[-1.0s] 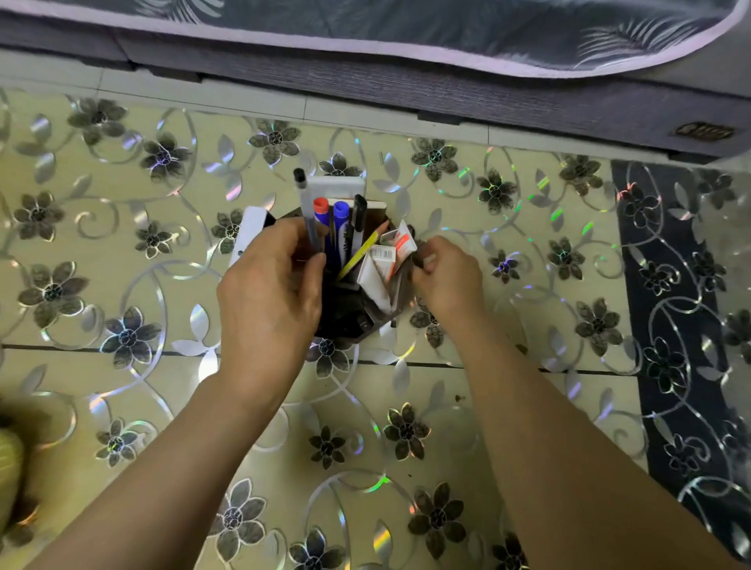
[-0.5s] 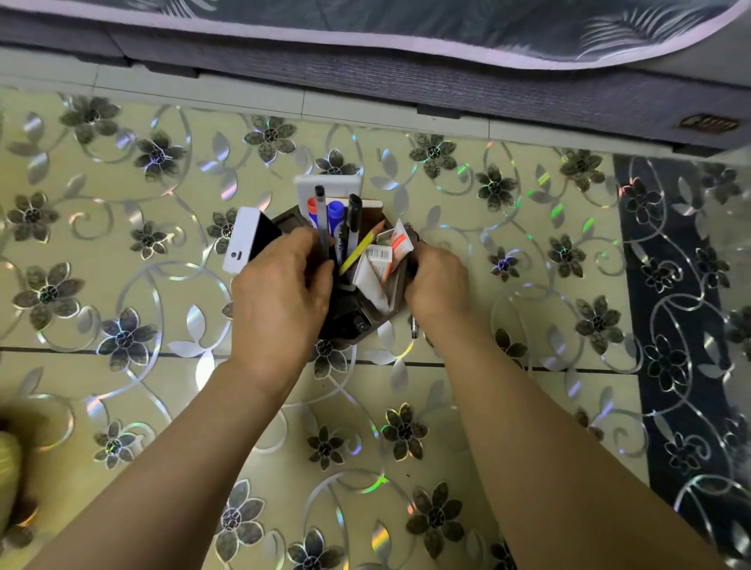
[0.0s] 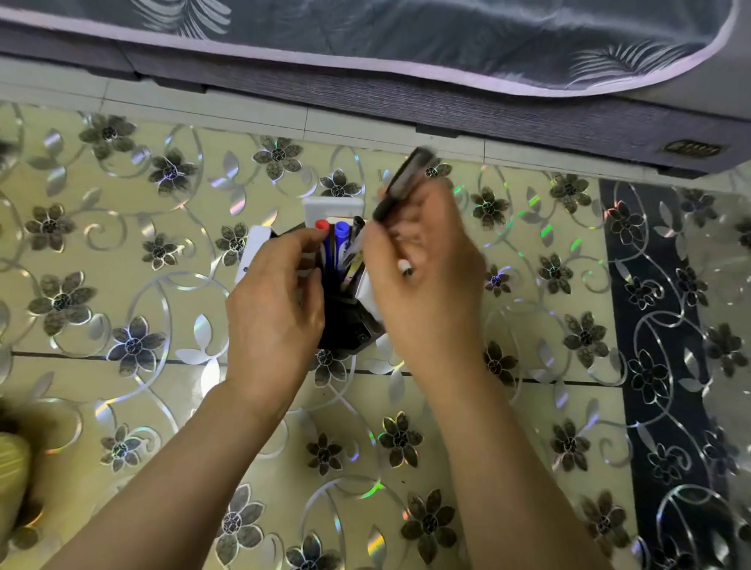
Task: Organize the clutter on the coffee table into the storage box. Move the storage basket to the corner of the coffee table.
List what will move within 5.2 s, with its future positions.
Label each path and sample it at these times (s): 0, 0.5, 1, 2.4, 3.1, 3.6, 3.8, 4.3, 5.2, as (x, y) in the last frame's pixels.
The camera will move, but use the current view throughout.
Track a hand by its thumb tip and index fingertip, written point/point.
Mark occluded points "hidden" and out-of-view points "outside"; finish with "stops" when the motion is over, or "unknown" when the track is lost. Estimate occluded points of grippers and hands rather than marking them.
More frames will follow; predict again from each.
dark hexagonal desk organizer: (338, 303) (320, 299) (323, 296) outside (719, 330) stops
white basket of toys: (12, 482) (12, 482) (12, 482) (12, 482) (12, 482) (12, 482) (12, 482) (5, 453) (363, 392)
clear pen with black cap: (386, 207) (351, 249) (351, 256) outside outside stops
left hand: (310, 268)/(324, 230) (284, 309)/(303, 257) (279, 314)/(284, 286) (727, 308)/(736, 305) (651, 309)/(663, 280) (353, 398)/(367, 354) (112, 467)/(136, 403) outside (257, 430)/(279, 351)
right hand: (372, 222)/(384, 207) (344, 287)/(358, 243) (343, 301)/(385, 272) outside (714, 373)/(734, 375) (389, 395)/(444, 367) (154, 450)/(239, 396) outside (447, 521)/(465, 464)

